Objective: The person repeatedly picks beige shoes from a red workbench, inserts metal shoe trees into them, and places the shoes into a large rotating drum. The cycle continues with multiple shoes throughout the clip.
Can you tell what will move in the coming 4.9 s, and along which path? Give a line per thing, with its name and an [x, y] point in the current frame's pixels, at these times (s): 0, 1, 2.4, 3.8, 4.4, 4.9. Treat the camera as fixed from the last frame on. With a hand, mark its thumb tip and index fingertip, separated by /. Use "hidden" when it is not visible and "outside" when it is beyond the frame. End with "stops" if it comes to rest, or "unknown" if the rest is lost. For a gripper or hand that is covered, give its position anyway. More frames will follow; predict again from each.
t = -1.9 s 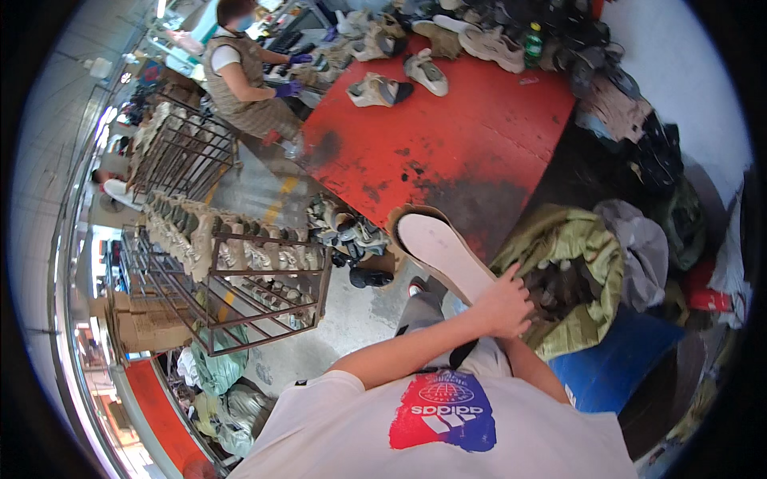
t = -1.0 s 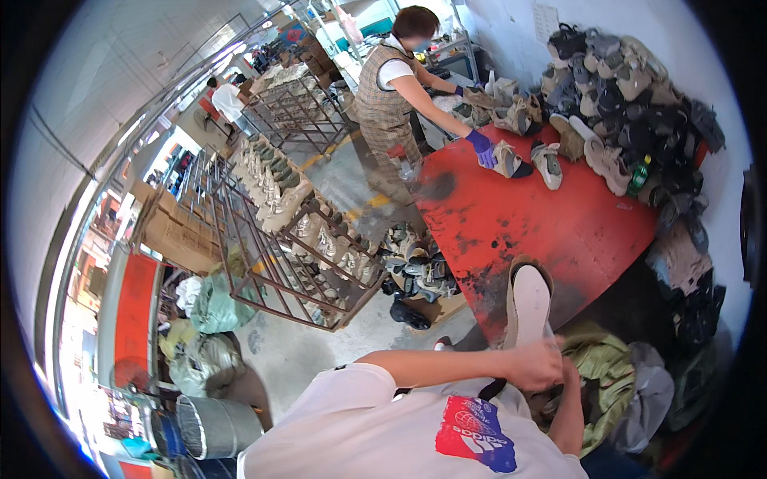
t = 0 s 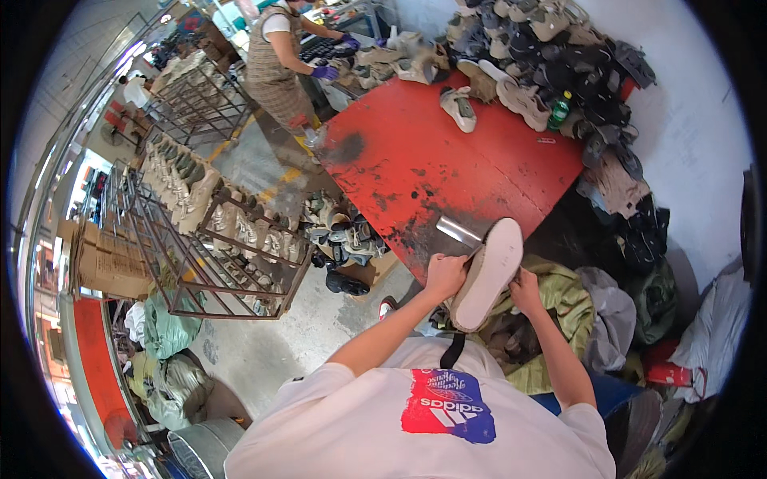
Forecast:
beige lace-up shoe with white insole: [487, 275] [480, 204] [370, 78] [370, 78] hidden hidden
beige lace-up shoe with white insole: hidden hidden [484, 356] [534, 397] [535, 453] [495, 447]
left hand: [465, 264]/[468, 257] [479, 230]/[475, 225] [321, 340]/[318, 339] [521, 414]/[522, 392] [527, 471]/[522, 452] [485, 465]/[485, 455]
right hand: [511, 281]/[507, 272] [502, 212]/[505, 205] [482, 358]/[485, 361] [542, 449]/[547, 439] [557, 466]/[562, 461] [556, 415]/[553, 413]

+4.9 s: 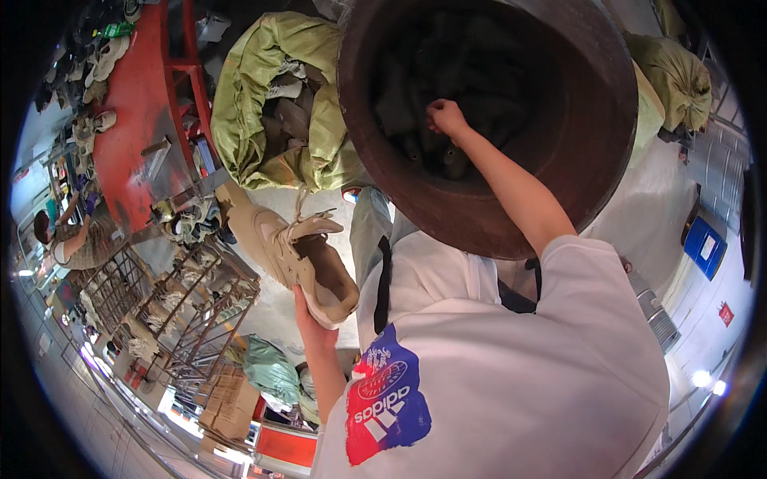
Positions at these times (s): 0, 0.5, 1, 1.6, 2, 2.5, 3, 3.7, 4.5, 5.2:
beige lace-up shoe with white insole: [294, 255] [320, 284] [281, 252] [245, 176] [198, 261] [191, 310] [157, 260] [125, 255] [119, 257] [121, 248]
dark green shoe last: hidden hidden [428, 113] [432, 248] [268, 293] [194, 294] [166, 237] [129, 237] [123, 244] hidden
metal shoehorn with handle: [155, 158] [155, 158] [155, 158] [155, 158] [155, 158] [155, 158] [155, 158] [155, 158] [143, 179] [197, 198]
left hand: [292, 288]/[307, 266] [319, 308]/[332, 290] [286, 287]/[298, 260] [247, 219]/[262, 182] [219, 299]/[229, 259] [205, 330]/[208, 298] [155, 270]/[167, 256] [120, 247]/[125, 241] [117, 243]/[112, 237] [132, 236]/[130, 226]
right hand: [418, 108]/[423, 107] [381, 131]/[417, 95] [421, 93]/[414, 110] [540, 255]/[477, 252] [262, 262]/[263, 276] [192, 302]/[194, 279] [161, 232]/[172, 227] [162, 190]/[172, 175] [144, 172]/[139, 150] [199, 207]/[200, 189]

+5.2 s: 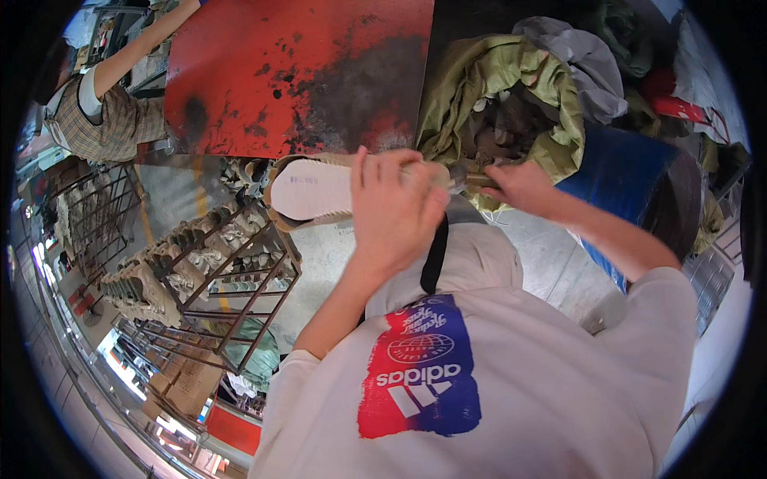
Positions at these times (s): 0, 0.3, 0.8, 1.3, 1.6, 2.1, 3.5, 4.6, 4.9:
beige lace-up shoe with white insole: [348, 189] [346, 194] [368, 170] [377, 143] [383, 121] [387, 116] [389, 101] [355, 39] [269, 22]
metal shoehorn with handle: [460, 177] hidden hidden hidden hidden hidden hidden [409, 92] [409, 92]
left hand: [440, 192]/[431, 172] [458, 194]/[448, 175] [496, 182]/[466, 175] [499, 159]/[471, 155] [506, 181]/[477, 170] [477, 193]/[473, 176] [355, 137]/[361, 145] [355, 283]/[358, 275] [344, 287]/[347, 282]
right hand: [481, 194]/[492, 178] [443, 180]/[452, 168] [431, 180]/[434, 163] [442, 169]/[445, 154] [432, 177]/[437, 162] [457, 162]/[466, 151] [404, 104]/[400, 103] [333, 46]/[354, 25] [250, 65]/[258, 53]

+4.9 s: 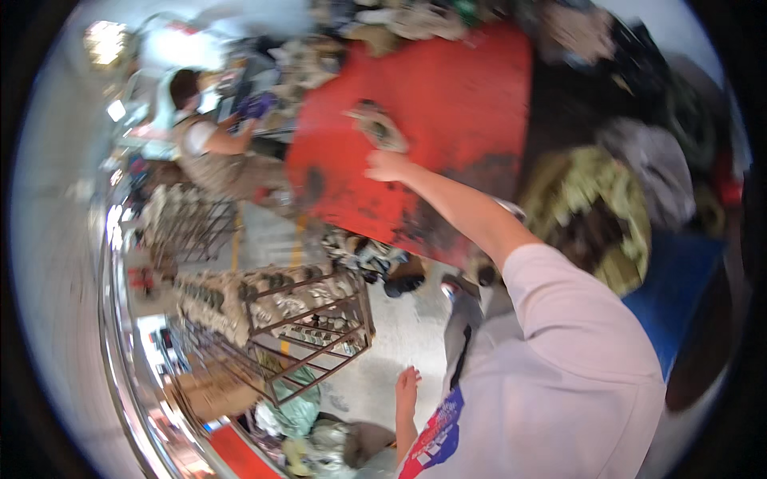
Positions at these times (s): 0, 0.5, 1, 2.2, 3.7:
beige lace-up shoe with white insole: [379, 127] [323, 116] [323, 116] [323, 116] hidden
beige lace-up shoe with white insole: hidden hidden hidden [566, 381] [580, 412]
left hand: [412, 371]/[415, 368] [406, 378]/[408, 376] [389, 424]/[386, 419] [567, 399]/[562, 372] [575, 423]/[582, 414]
right hand: [364, 171]/[371, 160] [548, 266]/[547, 272] [579, 216]/[585, 204] [627, 330]/[629, 318] [626, 309]/[639, 300]

